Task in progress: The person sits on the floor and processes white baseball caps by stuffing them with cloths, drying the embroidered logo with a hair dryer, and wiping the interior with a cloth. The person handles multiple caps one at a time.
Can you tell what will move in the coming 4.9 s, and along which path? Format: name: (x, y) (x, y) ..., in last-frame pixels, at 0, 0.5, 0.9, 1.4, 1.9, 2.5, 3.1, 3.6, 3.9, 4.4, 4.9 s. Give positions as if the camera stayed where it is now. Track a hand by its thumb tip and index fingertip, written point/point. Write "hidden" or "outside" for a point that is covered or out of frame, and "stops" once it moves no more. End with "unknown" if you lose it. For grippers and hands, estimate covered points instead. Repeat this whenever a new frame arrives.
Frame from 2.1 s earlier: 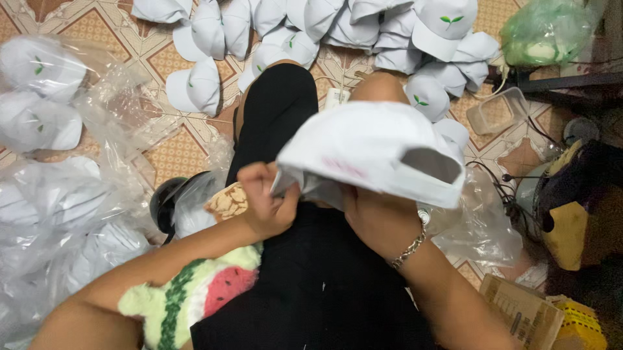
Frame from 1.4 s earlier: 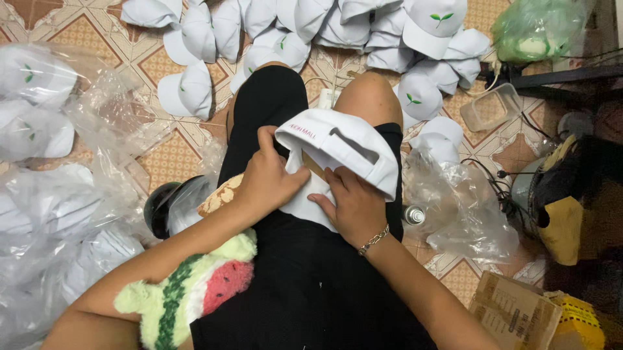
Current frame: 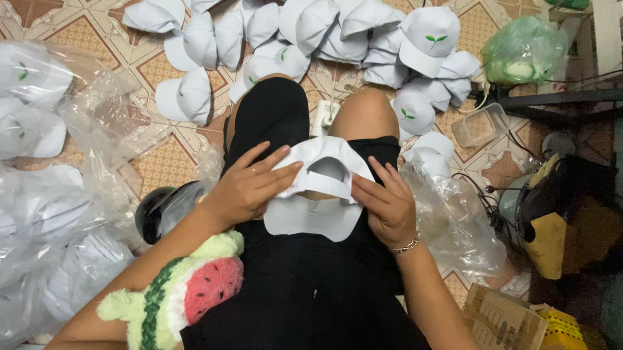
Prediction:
white cap with green sprout logo: (316, 187) (319, 195) (328, 185) (313, 183) (299, 238) (324, 229) (357, 189) (316, 171) (314, 102) (144, 54) (148, 54)
left hand: (280, 192)/(296, 175) (277, 201)/(284, 181) (313, 203)/(329, 180) (330, 198)/(334, 180) (255, 170)/(292, 167) (264, 213)/(309, 189) (304, 195)/(333, 178) (273, 158)/(296, 149) (208, 98)/(189, 66) (225, 124)/(241, 114) (228, 108)/(236, 95)
right hand: (361, 194)/(349, 188) (374, 210)/(355, 210) (359, 196)/(403, 165) (322, 228)/(335, 218) (402, 191)/(356, 168) (389, 200)/(349, 193) (438, 203)/(409, 172) (383, 154)/(356, 148) (352, 89)/(338, 86) (170, 46)/(166, 50) (268, 81)/(265, 78)

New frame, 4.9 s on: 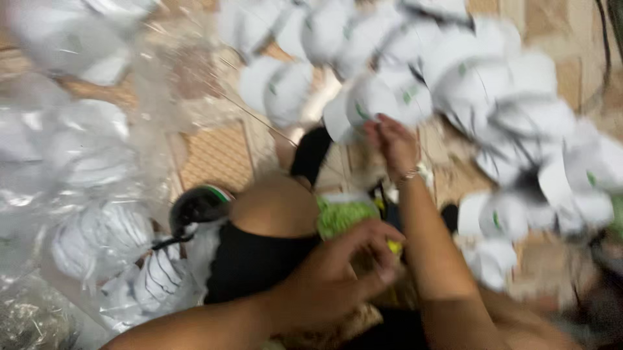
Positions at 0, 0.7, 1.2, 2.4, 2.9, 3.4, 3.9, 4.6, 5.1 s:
white cap with green sprout logo: hidden (421, 227) (390, 247) outside outside outside outside outside (524, 229)
green patterned towel: (346, 216) (353, 225) hidden hidden hidden hidden hidden hidden (325, 218)
left hand: (391, 278)/(399, 247) (398, 240)/(400, 223) (398, 243)/(397, 223) (456, 339)/(469, 305) (429, 306)/(425, 280) (450, 239)/(458, 207) outside (439, 271)/(437, 244) (357, 185)/(337, 164)
right hand: (384, 126)/(379, 117) (353, 231)/(369, 217) (331, 232)/(332, 212) (463, 318)/(466, 299) (464, 340)/(456, 313) (501, 332)/(504, 329) outside (451, 271)/(476, 239) (401, 219)/(405, 225)

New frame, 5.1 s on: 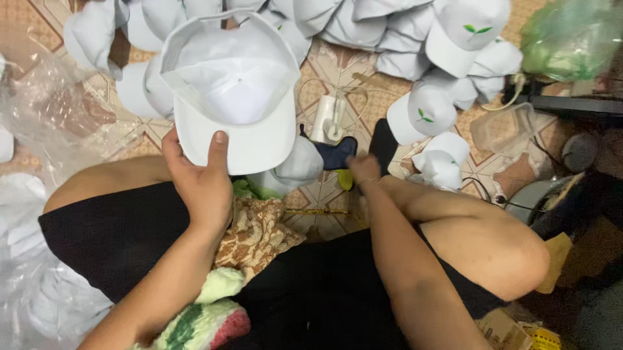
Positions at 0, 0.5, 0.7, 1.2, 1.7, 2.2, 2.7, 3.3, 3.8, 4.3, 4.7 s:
white cap with green sprout logo: (234, 92) (203, 82) (213, 76) (237, 108) (255, 135) (207, 122) hidden (307, 314) (304, 292) (290, 277) (304, 290)
watermelon plush toy: (204, 319) (204, 319) (204, 319) (204, 319) (204, 319) (204, 319) (238, 261) (364, 173) (349, 157) (341, 129) (349, 137)
navy and yellow cloth: (337, 158) (332, 145) (332, 174) (396, 224) outside outside outside outside outside (382, 305) outside
left hand: (218, 135)/(192, 124) (202, 130)/(172, 123) (213, 127)/(180, 118) (231, 156)/(188, 134) (215, 180)/(158, 152) (132, 189)/(26, 144) unknown
right hand: (348, 149)/(356, 153) (327, 166)/(340, 148) (327, 179)/(338, 176) (386, 192)/(388, 180) outside (432, 313)/(436, 290) outside (433, 233)/(426, 197) (328, 260)/(388, 194) (392, 282)/(437, 244) outside

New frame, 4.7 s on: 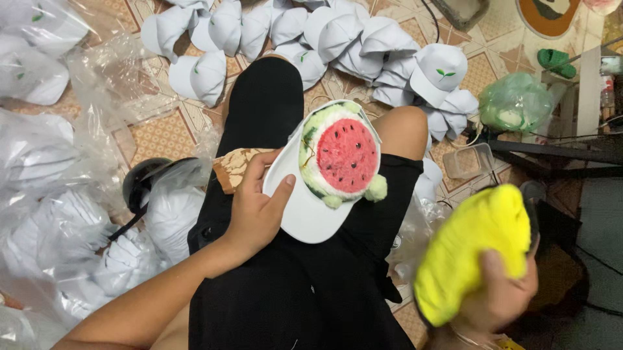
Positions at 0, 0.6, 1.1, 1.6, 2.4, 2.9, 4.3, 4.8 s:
white cap with green sprout logo: (307, 190) (297, 204) (296, 205) (300, 201) (216, 85) (235, 136) (346, 182) (347, 180)
watermelon plush toy: (341, 156) (360, 155) (356, 169) (355, 147) (283, 37) (288, 82) hidden hidden
navy and yellow cloth: (472, 251) (318, 163) (325, 152) (317, 159) (240, 56) (249, 104) hidden hidden
brown floral patterned cloth: (237, 167) (237, 167) (237, 167) (237, 167) (237, 167) (407, 185) hidden hidden
left hand: (292, 179)/(287, 157) (290, 194)/(295, 203) (286, 209)/(291, 210) (292, 204)/(291, 160) (189, 101)/(180, 81) (213, 153)/(209, 122) (371, 272)/(371, 217) (335, 237)/(318, 221)
right hand: (475, 243)/(494, 213) (304, 202)/(294, 169) (297, 186)/(297, 182) (316, 183)/(313, 149) (324, 156)/(333, 135) (452, 206)/(441, 169) (334, 229)/(326, 220) (351, 235)/(354, 224)

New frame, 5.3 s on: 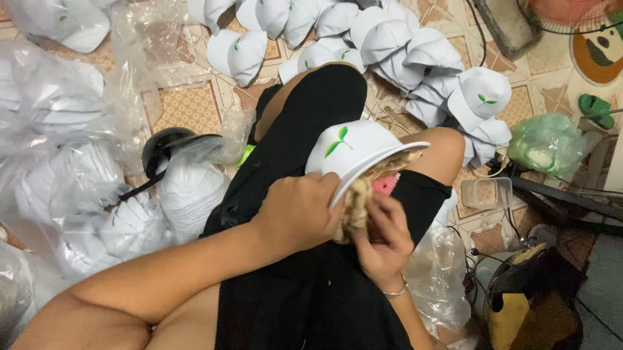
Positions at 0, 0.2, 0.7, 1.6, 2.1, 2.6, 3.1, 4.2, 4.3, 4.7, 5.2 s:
white cap with green sprout logo: (355, 156) (357, 163) (332, 148) (339, 172) (352, 175) (360, 211) (356, 219) (354, 225) (354, 226) (397, 176) (437, 83)
watermelon plush toy: (386, 183) (387, 182) (383, 163) (383, 205) (379, 206) (367, 255) hidden hidden hidden (367, 207) (359, 85)
brown floral patterned cloth: (356, 204) (350, 219) (368, 152) (367, 187) (390, 191) (348, 259) hidden hidden hidden hidden (423, 57)
left hand: (342, 197)/(327, 195) (332, 219)/(322, 209) (318, 207)/(316, 210) (320, 210)/(308, 221) (319, 227)/(308, 227) (299, 262)/(306, 243) (319, 230)/(315, 231) (333, 203)/(338, 163) (338, 204)/(339, 161) (353, 177)/(355, 115) (342, 94)/(332, 55)
right hand: (357, 224)/(370, 199) (353, 206)/(358, 197) (321, 174)/(328, 163) (337, 233)/(335, 209) (319, 206)/(323, 212) (386, 209)/(402, 185) (365, 213)/(402, 187) (363, 221)/(404, 195) (362, 221)/(404, 195) (418, 192)/(434, 179) (403, 101)/(399, 90)

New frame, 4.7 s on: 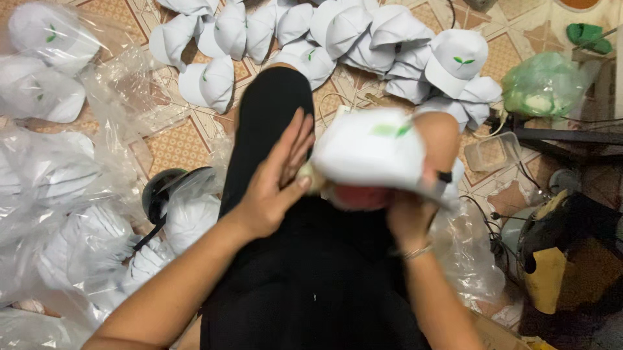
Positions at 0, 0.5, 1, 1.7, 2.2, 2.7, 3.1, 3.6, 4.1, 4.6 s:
white cap with green sprout logo: (375, 156) (383, 53) (212, 68) (363, 32) (358, 189) (390, 199) (393, 191) (331, 144) (327, 141) (321, 167)
watermelon plush toy: (352, 194) (306, 77) (252, 64) (302, 102) (304, 228) (311, 238) (315, 242) (316, 232) (326, 230) (349, 252)
brown floral patterned cloth: hidden (353, 49) (298, 38) (338, 46) (349, 187) hidden hidden hidden hidden hidden
green patterned towel: (203, 177) (203, 177) (261, 189) (424, 161) (425, 288) (381, 224) (386, 223) (382, 186) (368, 193) (391, 196)
left hand: (310, 177)/(299, 114) (289, 93)/(274, 54) (233, 69)/(219, 56) (276, 108)/(260, 81) (297, 217)/(290, 200) (322, 163)/(341, 106) (393, 152)/(372, 158) (299, 147)/(300, 126) (303, 175)/(293, 137) (310, 207)/(291, 184)
right hand: (399, 167)/(412, 148) (353, 81)/(350, 70) (268, 198)/(261, 191) (457, 194)/(452, 153) (415, 218)/(419, 179) (358, 233)/(353, 193) (378, 239)/(366, 193) (305, 199)/(309, 181) (392, 177)/(399, 158) (425, 188)/(445, 186)

